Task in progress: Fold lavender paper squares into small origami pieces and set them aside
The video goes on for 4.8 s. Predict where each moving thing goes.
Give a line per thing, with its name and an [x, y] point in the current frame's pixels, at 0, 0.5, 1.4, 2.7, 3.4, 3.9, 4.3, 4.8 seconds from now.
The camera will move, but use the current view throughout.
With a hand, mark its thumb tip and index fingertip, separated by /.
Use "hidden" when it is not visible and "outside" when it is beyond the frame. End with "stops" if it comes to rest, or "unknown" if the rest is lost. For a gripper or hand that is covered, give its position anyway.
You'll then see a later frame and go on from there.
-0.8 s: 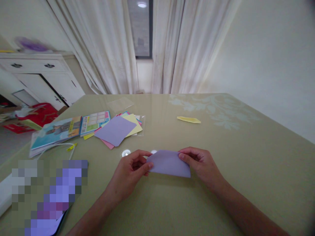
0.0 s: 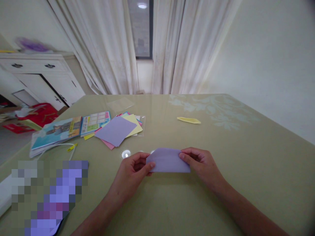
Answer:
folded lavender paper: [168, 161] [167, 164] [162, 165] [158, 164] stops
left hand: [155, 161]/[154, 159] [154, 163]/[152, 163] [168, 182]/[170, 182] [160, 179]/[162, 182] [160, 176]/[161, 180] [159, 176]/[161, 178] [161, 175]/[162, 172] [135, 166]/[150, 161]
right hand: [178, 154]/[178, 158] [177, 157]/[176, 160] [169, 167]/[173, 161] [175, 192]/[169, 187] [174, 192]/[168, 187] [173, 190]/[168, 190] [172, 192]/[168, 191] [172, 193]/[163, 178]

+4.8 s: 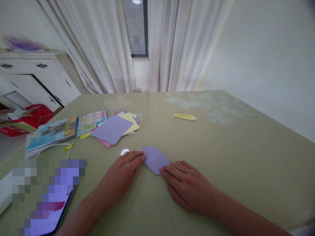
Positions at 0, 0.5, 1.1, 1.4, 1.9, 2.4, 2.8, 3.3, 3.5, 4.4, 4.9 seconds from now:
folded lavender paper: [155, 160] [155, 160] [153, 165] [156, 162] [161, 165] stops
left hand: [133, 163]/[147, 158] [137, 169]/[146, 160] [141, 177]/[147, 177] [148, 172]/[151, 173] [149, 185]/[155, 181] [149, 176]/[153, 174] [146, 174]/[152, 176] [146, 173]/[152, 173] [143, 172]/[148, 169] [142, 194]/[157, 180] [138, 197]/[160, 182]
right hand: [169, 186]/[160, 173] [164, 204]/[160, 172] [154, 174]/[154, 169] [156, 172]/[154, 166] [160, 188]/[159, 185] [155, 178]/[154, 180] [158, 175]/[157, 177] [157, 178]/[155, 178] [162, 185]/[155, 180] [182, 173]/[172, 169] [178, 170]/[169, 166]

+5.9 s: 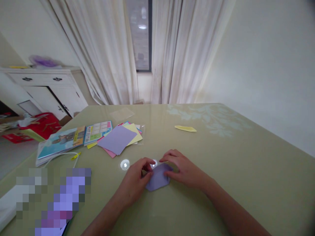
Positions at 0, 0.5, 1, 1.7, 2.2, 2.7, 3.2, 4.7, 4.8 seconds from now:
folded lavender paper: [159, 177] [161, 173] [162, 175] [159, 171] [168, 176] [170, 180] [171, 185] [165, 179] [164, 179]
left hand: [152, 171]/[155, 165] [158, 192]/[160, 161] [161, 192]/[162, 167] [158, 183]/[155, 165] [163, 195]/[155, 180] [155, 180]/[157, 179] [157, 175]/[157, 170] [154, 167]/[151, 157] [156, 167]/[156, 164]
right hand: [165, 175]/[159, 164] [168, 164]/[166, 162] [164, 169]/[160, 160] [166, 165]/[161, 160] [172, 161]/[169, 161] [171, 163]/[165, 159] [169, 167]/[169, 171] [166, 166]/[168, 164] [165, 166]/[167, 162]

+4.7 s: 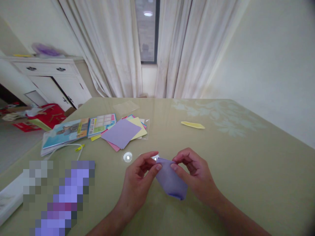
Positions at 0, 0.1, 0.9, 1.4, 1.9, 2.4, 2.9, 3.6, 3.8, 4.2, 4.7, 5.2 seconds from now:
folded lavender paper: [171, 178] [171, 177] [165, 165] [162, 164] [161, 168] [163, 171] [163, 184] [163, 178] [164, 178] [166, 179] [172, 184] [171, 180]
left hand: [161, 164]/[157, 153] [162, 164]/[162, 161] [160, 164]/[158, 162] [161, 165]/[159, 162] [162, 169]/[162, 151] [158, 169]/[167, 154] [162, 169]/[159, 167] [164, 171]/[166, 173] [163, 169]/[162, 171] [165, 171]/[160, 173] [158, 170]/[163, 161] [159, 168]/[158, 168]
right hand: [173, 163]/[175, 162] [172, 164]/[174, 160] [174, 156]/[174, 153] [173, 159]/[175, 148] [174, 158]/[175, 148] [173, 159]/[176, 151] [171, 161]/[175, 154] [174, 163]/[173, 160] [175, 164]/[175, 161] [171, 171]/[167, 160] [171, 170]/[167, 158] [169, 169]/[165, 161]

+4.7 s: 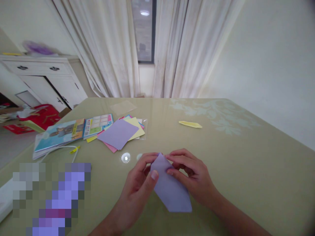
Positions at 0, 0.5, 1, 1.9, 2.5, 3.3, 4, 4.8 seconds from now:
folded lavender paper: [170, 185] [169, 180] [169, 177] [169, 176] [173, 180] [163, 161] [164, 153] [166, 150]
left hand: [156, 171]/[161, 161] [157, 168]/[156, 169] [158, 171]/[162, 166] [160, 171]/[163, 165] [161, 169]/[164, 170] [155, 163]/[160, 156] [146, 159]/[145, 153] [150, 161]/[149, 152]
right hand: [169, 170]/[165, 158] [167, 169]/[163, 161] [168, 168]/[163, 162] [167, 170]/[165, 167] [170, 169]/[169, 173] [173, 157]/[179, 161] [180, 150]/[181, 144] [181, 153]/[185, 151]

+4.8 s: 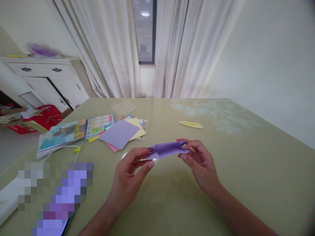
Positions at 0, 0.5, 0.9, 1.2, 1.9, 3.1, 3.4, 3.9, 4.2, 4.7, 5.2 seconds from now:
folded lavender paper: [166, 149] [165, 158] [164, 155] [163, 153] [162, 156] [164, 162] [160, 156] [160, 154] [160, 156] [158, 163] [160, 150]
left hand: [151, 161]/[150, 152] [151, 162]/[151, 155] [147, 159]/[148, 160] [148, 159]/[147, 153] [150, 160]/[143, 157] [160, 165]/[159, 160] [156, 158]/[157, 155] [154, 157]/[153, 152] [154, 159]/[153, 153] [151, 161]/[149, 158] [153, 160]/[149, 152]
right hand: [181, 153]/[185, 151] [179, 162]/[178, 162] [181, 156]/[177, 162] [178, 156]/[177, 160] [175, 156]/[181, 162] [173, 152]/[174, 151] [175, 157]/[179, 145] [171, 162]/[172, 161] [173, 162]/[170, 160] [172, 168]/[167, 168] [176, 157]/[174, 159]

